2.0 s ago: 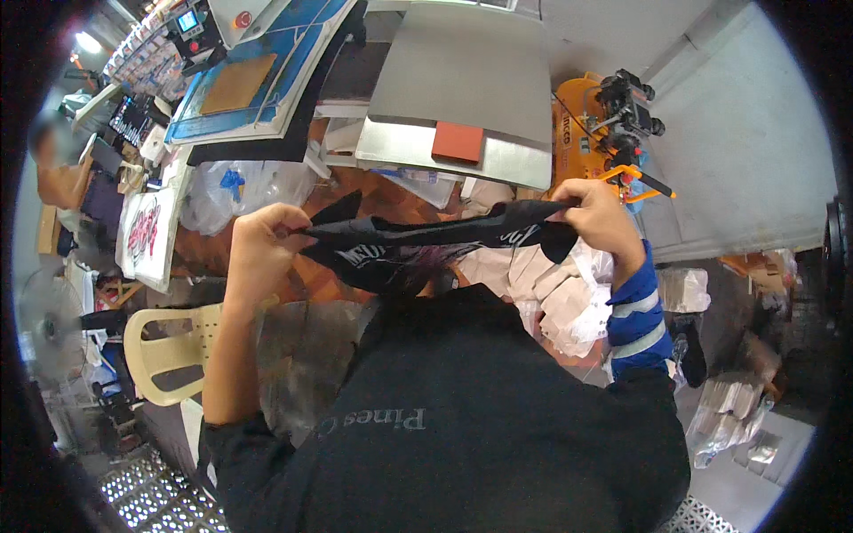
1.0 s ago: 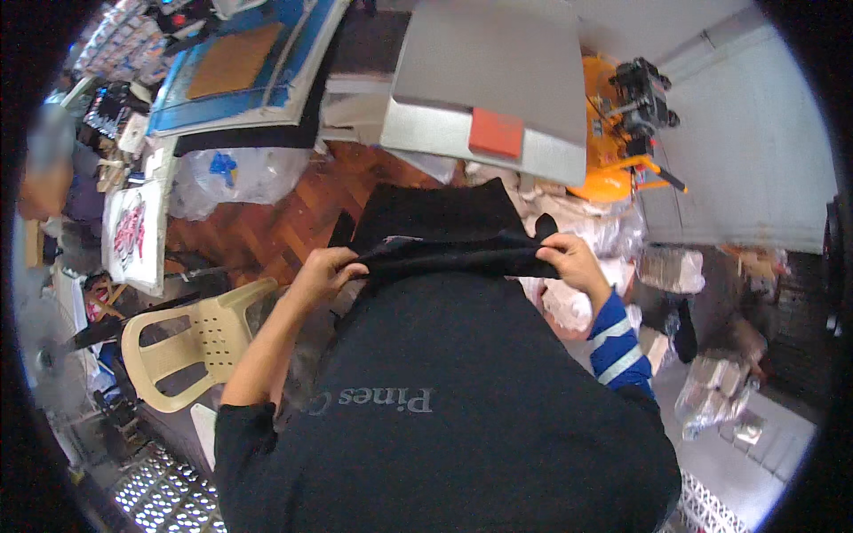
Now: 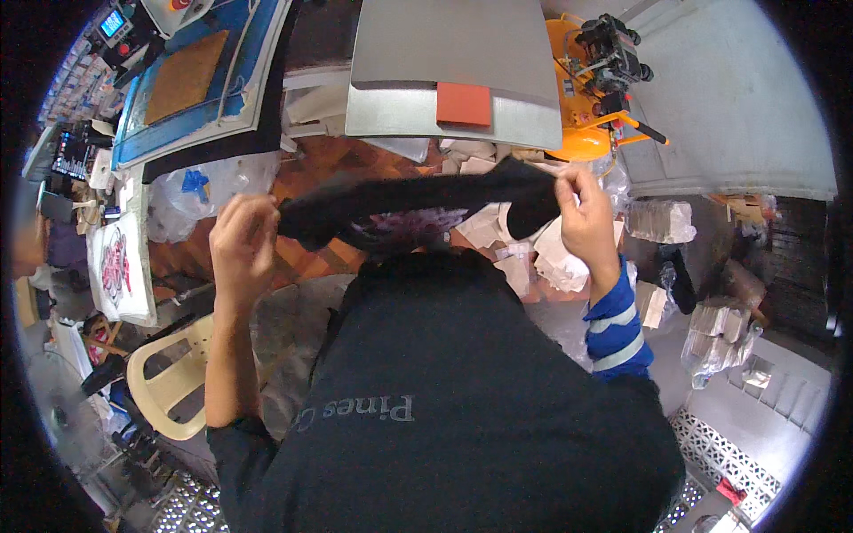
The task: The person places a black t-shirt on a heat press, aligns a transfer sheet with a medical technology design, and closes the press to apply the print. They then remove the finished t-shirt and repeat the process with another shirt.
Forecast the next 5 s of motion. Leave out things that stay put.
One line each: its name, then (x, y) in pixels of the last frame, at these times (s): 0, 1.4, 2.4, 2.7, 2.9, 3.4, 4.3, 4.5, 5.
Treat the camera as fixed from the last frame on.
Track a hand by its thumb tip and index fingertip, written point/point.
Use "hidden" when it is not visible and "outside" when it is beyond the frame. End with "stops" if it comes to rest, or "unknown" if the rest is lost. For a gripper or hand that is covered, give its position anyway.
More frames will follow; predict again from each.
black t-shirt with medical technology print: (413, 213) outside (457, 60) (461, 42) (457, 56) (459, 53) (460, 42) (456, 35) (456, 47)
left hand: (266, 215)/(264, 211) outside outside (368, 45)/(347, 26) (351, 112)/(336, 113) (330, 124)/(327, 131) (338, 32)/(336, 40) outside outside
right hand: (561, 182)/(562, 181) outside outside (544, 65)/(553, 58) (563, 144)/(565, 150) (563, 158)/(567, 173) (574, 82)/(580, 87) (517, 14)/(522, 9) outside

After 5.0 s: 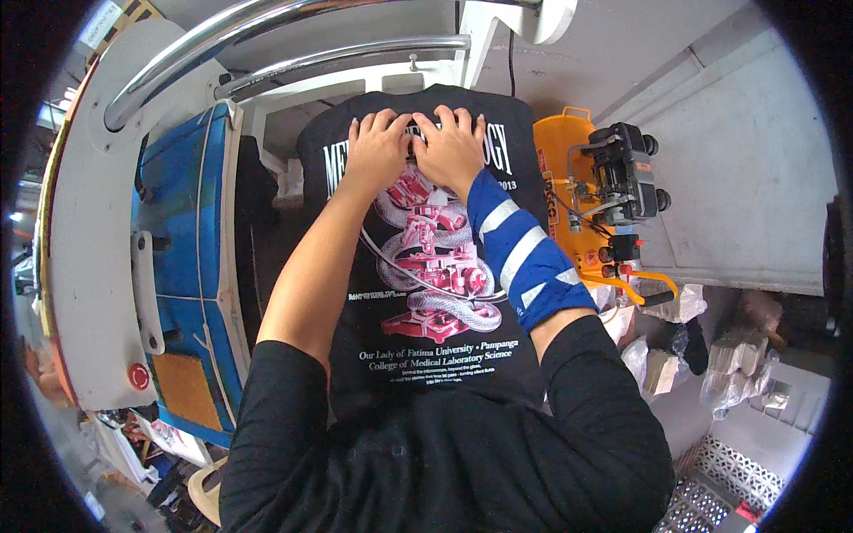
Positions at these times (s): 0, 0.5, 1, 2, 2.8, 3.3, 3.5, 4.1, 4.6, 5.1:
black t-shirt with medical technology print: (429, 260) (427, 255) (427, 251) (429, 282) (428, 290) (429, 306) (428, 301) (429, 303) (423, 311) (426, 272)
left hand: (404, 136)/(407, 115) (323, 120)/(312, 119) (320, 114)/(308, 109) (336, 364)/(330, 362) (339, 375)/(334, 376) (381, 403)/(374, 394) (384, 407)/(383, 398) (379, 408)/(384, 398) (355, 382)/(356, 369) (305, 235)/(309, 234)
right hand: (419, 140)/(421, 116) (514, 105)/(524, 104) (522, 98)/(526, 98) (539, 358)/(546, 360) (543, 362)/(550, 367) (515, 388)/(525, 384) (505, 395)/(509, 389) (511, 399)/(511, 396) (539, 369)/(538, 361) (472, 262)/(490, 236)

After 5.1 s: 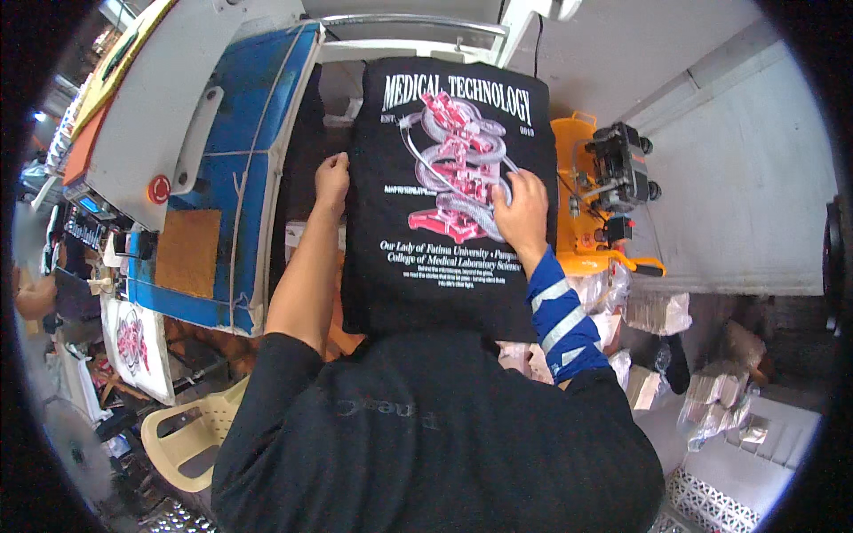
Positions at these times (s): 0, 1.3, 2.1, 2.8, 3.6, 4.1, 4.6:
black t-shirt with medical technology print: (450, 197) (453, 181) (476, 210) (476, 210) hidden hidden hidden
blue and white heat press head: (197, 140) (197, 140) (197, 140) (197, 140) (415, 137) (434, 142) (424, 130)
left hand: (346, 154)/(346, 159) (386, 89)/(378, 74) (120, 221)/(115, 235) (275, 425)/(261, 407) (125, 508)/(133, 530) (142, 380)/(152, 382) (181, 157)/(197, 166)
right hand: (493, 191)/(509, 175) (513, 96)/(531, 89) (647, 482)/(634, 530) (342, 518)/(324, 514) (545, 185)/(598, 178) (574, 209)/(619, 194) (489, 260)/(523, 251)

